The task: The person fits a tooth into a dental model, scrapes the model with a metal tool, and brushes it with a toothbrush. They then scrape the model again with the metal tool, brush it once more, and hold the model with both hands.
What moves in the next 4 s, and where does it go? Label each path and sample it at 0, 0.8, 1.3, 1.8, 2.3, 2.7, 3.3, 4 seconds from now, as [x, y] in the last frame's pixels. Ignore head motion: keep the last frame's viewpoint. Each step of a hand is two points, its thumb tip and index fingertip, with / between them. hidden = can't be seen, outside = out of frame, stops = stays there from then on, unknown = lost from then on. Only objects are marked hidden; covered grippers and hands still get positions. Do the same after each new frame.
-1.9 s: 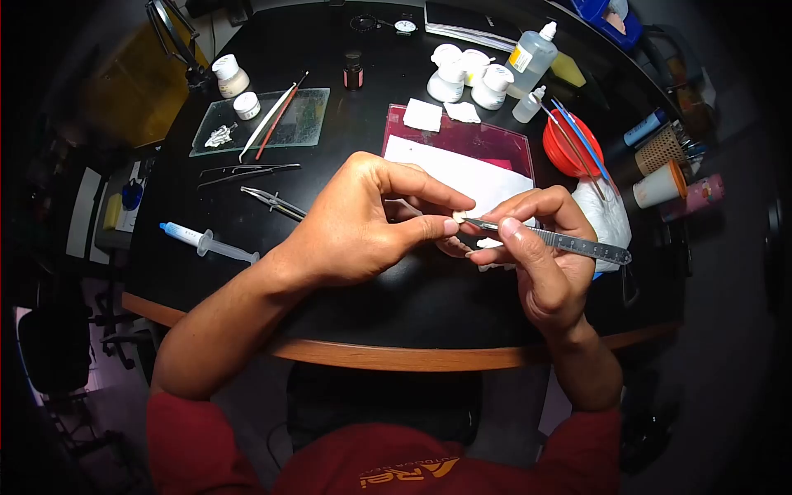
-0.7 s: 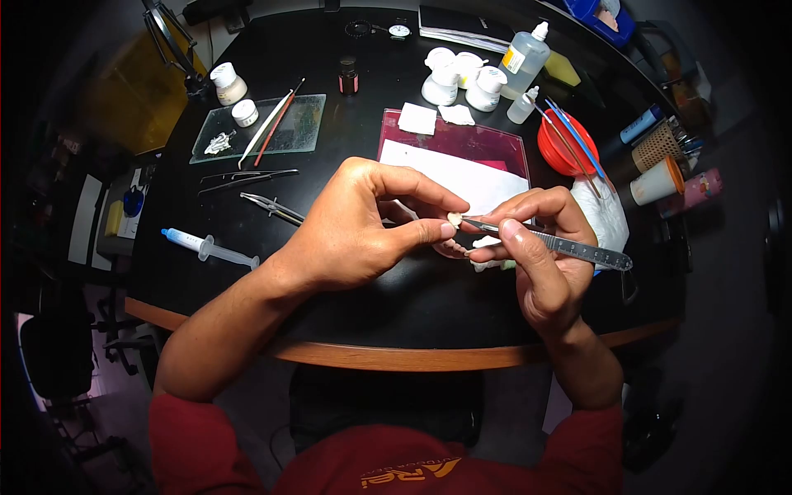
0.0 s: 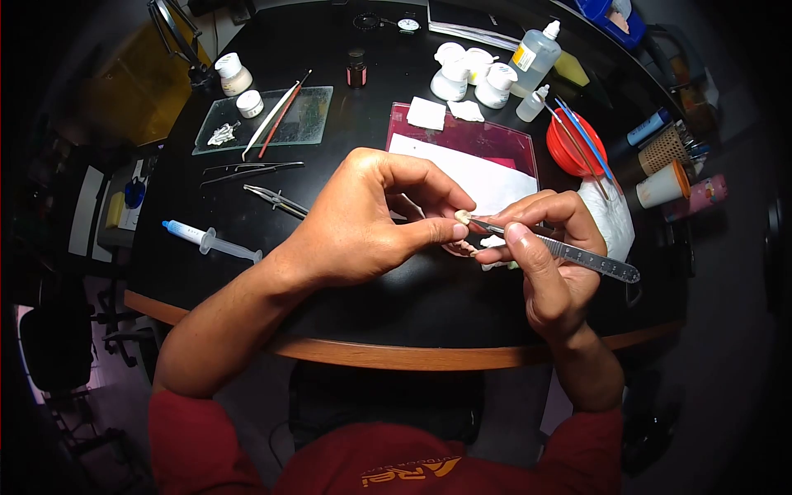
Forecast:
metal scalpel: [557, 249] [523, 283] [524, 284] [529, 281] [527, 281] [525, 283] [527, 283] [534, 269]
right hand: [517, 226]/[518, 218] [483, 246]/[492, 239] [483, 247]/[495, 239] [486, 246]/[500, 238] [486, 244]/[497, 240] [483, 246]/[493, 239] [485, 246]/[496, 239] [491, 243]/[506, 232]

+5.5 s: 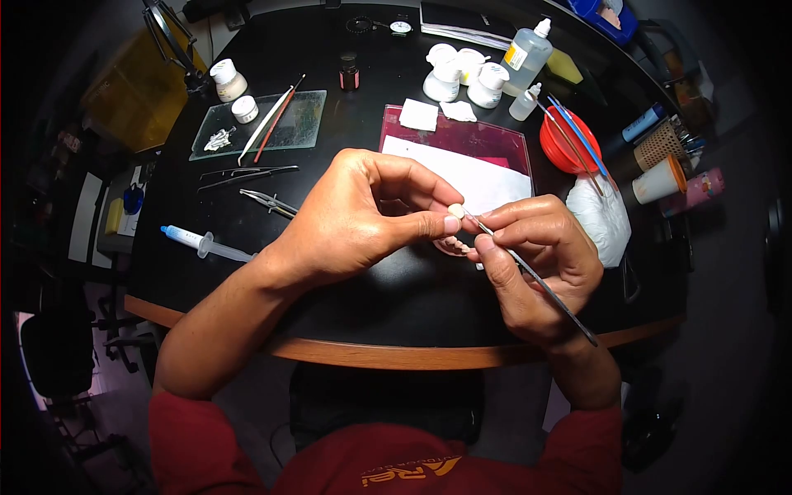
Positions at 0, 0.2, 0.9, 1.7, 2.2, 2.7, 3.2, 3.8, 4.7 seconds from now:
metal scalpel: [526, 267] [529, 268] [533, 268] [538, 268] [533, 278] stops
left hand: [459, 227]/[457, 205] [460, 231]/[456, 209] [456, 233]/[454, 208] [455, 221]/[472, 204] stops
right hand: [480, 239]/[495, 230] [482, 242]/[499, 231] [488, 245]/[500, 234] [492, 243]/[510, 234] [489, 249]/[509, 245] [489, 249]/[507, 246] [489, 248]/[509, 247] stops

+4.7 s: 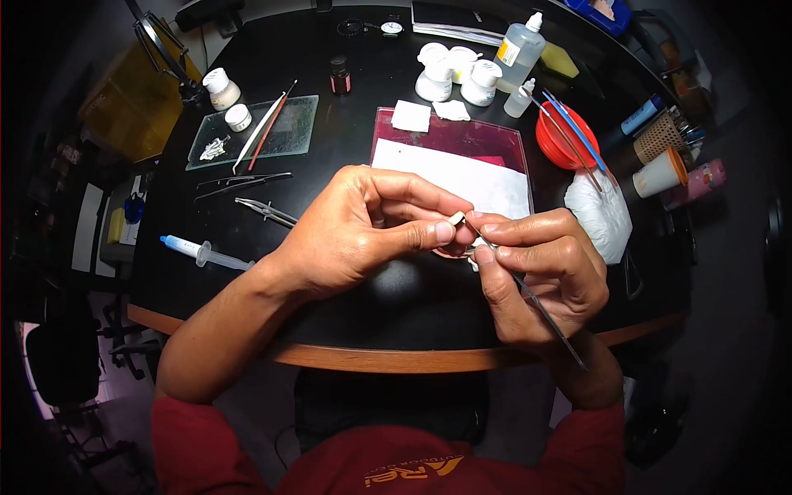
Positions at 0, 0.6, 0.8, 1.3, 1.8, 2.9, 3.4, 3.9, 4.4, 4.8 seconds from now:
metal scalpel: [522, 286] [528, 275] [529, 266] [531, 268] [521, 276] [518, 270] [518, 276] [521, 281] [521, 268] [549, 266]
left hand: [451, 233]/[464, 208] [451, 230]/[456, 214] [449, 229]/[455, 215] [449, 226]/[451, 218] [459, 239]/[453, 244] [455, 228]/[461, 228] stops
right hand: [484, 248]/[500, 255] [483, 243]/[498, 242] [484, 244]/[499, 236] [485, 244]/[500, 237] [464, 237]/[466, 221] [463, 238]/[476, 226] [462, 242]/[471, 226] [459, 251]/[466, 230] [472, 245]/[488, 225] [495, 254]/[511, 246]

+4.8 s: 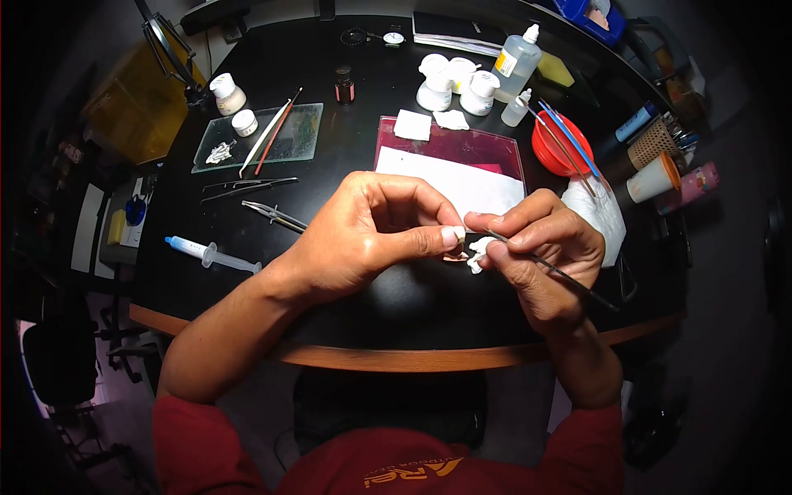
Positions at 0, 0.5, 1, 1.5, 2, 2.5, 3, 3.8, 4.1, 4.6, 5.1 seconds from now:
small white tooth crown: [459, 233] [462, 249] [461, 247] [462, 248] [459, 246] [458, 246] [460, 229] [392, 145] hidden hidden hidden
metal scalpel: [544, 264] [549, 267] [545, 261] [545, 260] [543, 261] [543, 263] [544, 253] [493, 309] [448, 300] [382, 285] [416, 316]
left hand: [455, 240]/[458, 233] [456, 256]/[456, 245] [453, 256]/[455, 248] [453, 258]/[454, 249] [452, 253]/[454, 249] [449, 252]/[452, 249] [449, 238]/[449, 231] [384, 148]/[378, 146] [363, 130]/[372, 117] [382, 154]/[388, 145] [414, 150]/[430, 141]
right hand: [494, 254]/[509, 245] [492, 264]/[513, 263] [493, 262]/[515, 258] [490, 262]/[515, 260] [489, 263]/[512, 262] [487, 266]/[511, 265] [490, 250]/[512, 245] [447, 299]/[452, 296] [429, 304]/[456, 286] [391, 314]/[426, 297] [459, 269]/[479, 247]

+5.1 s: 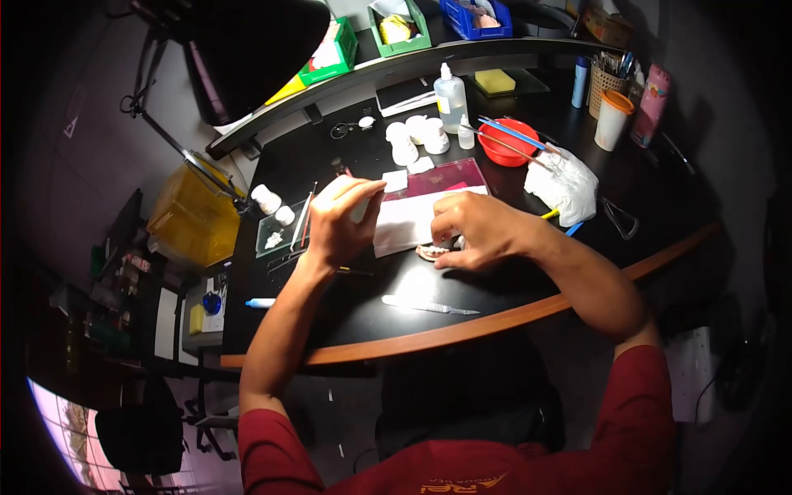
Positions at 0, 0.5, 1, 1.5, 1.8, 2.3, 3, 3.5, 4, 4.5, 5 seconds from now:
pinkish plaster dental model: [434, 250] [420, 228] [419, 226] [417, 229] [420, 224] [415, 229] [413, 230] [415, 228] [411, 222] stops
left hand: [380, 195]/[384, 186] [395, 229]/[393, 215] [404, 236]/[399, 226] [403, 244]/[399, 236] [406, 248]/[404, 236] [404, 242]/[397, 215] [401, 242]/[396, 226] stops
right hand: [440, 260]/[449, 240] [427, 235]/[434, 225] [419, 228]/[421, 229] [417, 231]/[417, 229] [419, 225]/[418, 221] [416, 231]/[414, 227] [414, 236]/[411, 226] [414, 236]/[412, 226] [416, 220]/[412, 217] stops

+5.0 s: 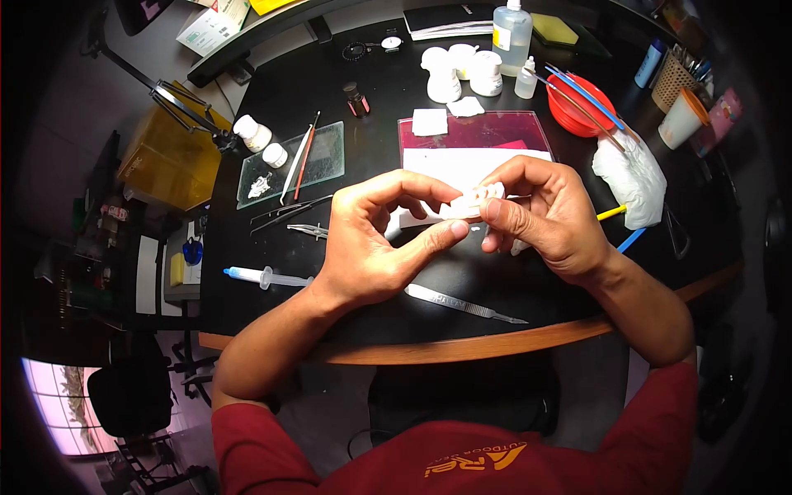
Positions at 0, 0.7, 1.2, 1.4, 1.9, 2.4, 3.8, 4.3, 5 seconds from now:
left hand: [461, 234]/[454, 202] [460, 236]/[455, 203] [463, 233]/[454, 198] [458, 239]/[450, 197] [459, 240]/[455, 200] [459, 240]/[454, 197] [457, 241]/[454, 199] [458, 241]/[450, 188] [455, 237]/[449, 171]

